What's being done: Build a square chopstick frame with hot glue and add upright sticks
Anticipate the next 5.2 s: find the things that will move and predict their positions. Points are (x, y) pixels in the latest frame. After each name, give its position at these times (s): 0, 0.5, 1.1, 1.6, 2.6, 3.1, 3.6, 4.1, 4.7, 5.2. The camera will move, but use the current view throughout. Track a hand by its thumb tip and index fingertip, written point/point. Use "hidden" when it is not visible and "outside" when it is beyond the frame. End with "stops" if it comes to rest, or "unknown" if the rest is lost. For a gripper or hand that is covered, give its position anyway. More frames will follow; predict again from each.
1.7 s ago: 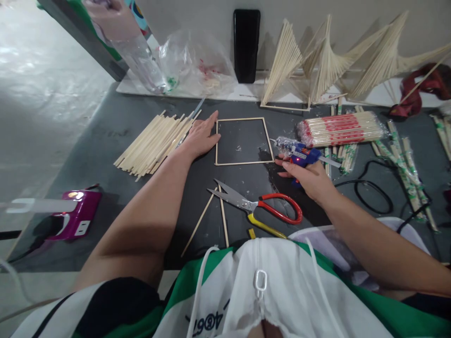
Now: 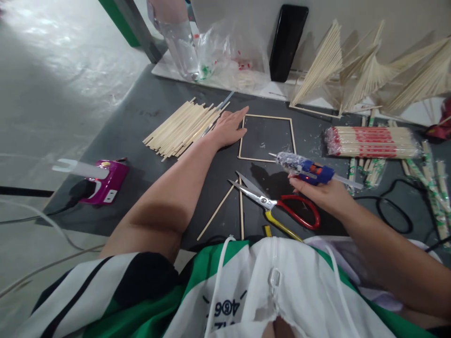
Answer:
blue hot glue gun: (306, 170) (292, 116) (266, 109) (265, 107) (264, 107) (266, 109) (265, 107) (283, 131) (262, 165) (319, 121)
left hand: (243, 131)/(249, 108) (244, 132)/(246, 104) (244, 134)/(245, 100) stops
right hand: (289, 180)/(291, 176) (275, 133)/(281, 133) (263, 124)/(266, 125) (261, 122)/(262, 124) (263, 124)/(264, 125) (264, 124)/(264, 124) (263, 124)/(264, 125) (270, 147)/(274, 147) (257, 173)/(258, 175) (293, 139)/(300, 138)

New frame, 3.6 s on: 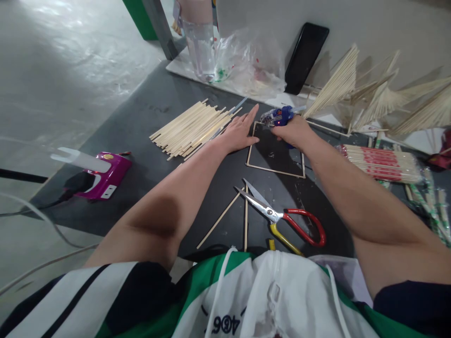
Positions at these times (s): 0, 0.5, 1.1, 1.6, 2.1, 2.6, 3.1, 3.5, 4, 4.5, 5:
blue hot glue gun: (279, 117) (296, 143) (272, 174) (337, 139) (350, 135) (341, 139) (336, 140) (299, 159) (282, 170) stops
right hand: (274, 133)/(275, 135) (282, 158)/(285, 158) (266, 183)/(266, 184) (309, 153)/(314, 153) (330, 146)/(333, 147) (324, 150)/(324, 150) (324, 154)/(322, 154) (287, 176)/(292, 178) (270, 182)/(282, 193) (269, 180)/(280, 190) (269, 181)/(276, 185)

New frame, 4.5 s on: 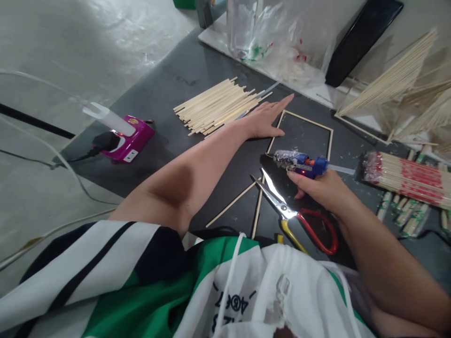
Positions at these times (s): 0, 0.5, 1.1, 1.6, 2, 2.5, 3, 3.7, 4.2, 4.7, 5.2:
blue hot glue gun: (303, 164) (304, 163) (305, 164) (303, 162) (310, 164) (372, 137) (367, 137) (368, 138) (365, 140) (369, 137) outside
right hand: (287, 174)/(297, 187) (288, 175)/(294, 181) (291, 175)/(295, 181) (288, 174)/(297, 186) (297, 173)/(307, 183) (346, 145)/(350, 150) (342, 143)/(347, 148) (341, 145)/(348, 150) (338, 145)/(346, 150) (344, 142)/(349, 148) outside/(445, 133)

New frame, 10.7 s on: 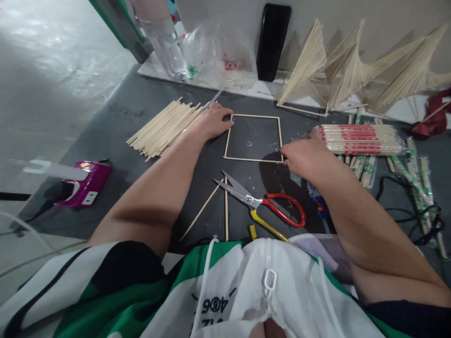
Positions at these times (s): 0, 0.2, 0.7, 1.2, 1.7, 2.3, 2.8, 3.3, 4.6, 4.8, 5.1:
right hand: (288, 158)/(288, 161) (288, 159)/(289, 163) (289, 151)/(285, 153) (311, 93)/(310, 95) (285, 117)/(282, 116) (276, 124)/(273, 122) (284, 132)/(285, 129) (285, 164)/(290, 162) stops

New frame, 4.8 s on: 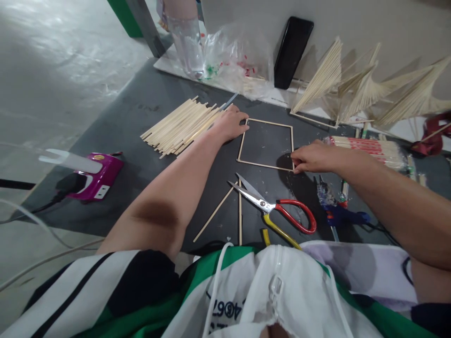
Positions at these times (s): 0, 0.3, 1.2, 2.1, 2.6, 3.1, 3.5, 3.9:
right hand: (297, 170)/(301, 169) (296, 170)/(300, 168) (295, 170)/(298, 167) (295, 170)/(298, 167) (295, 170)/(298, 168) (296, 171)/(295, 167) (338, 154)/(331, 151) outside

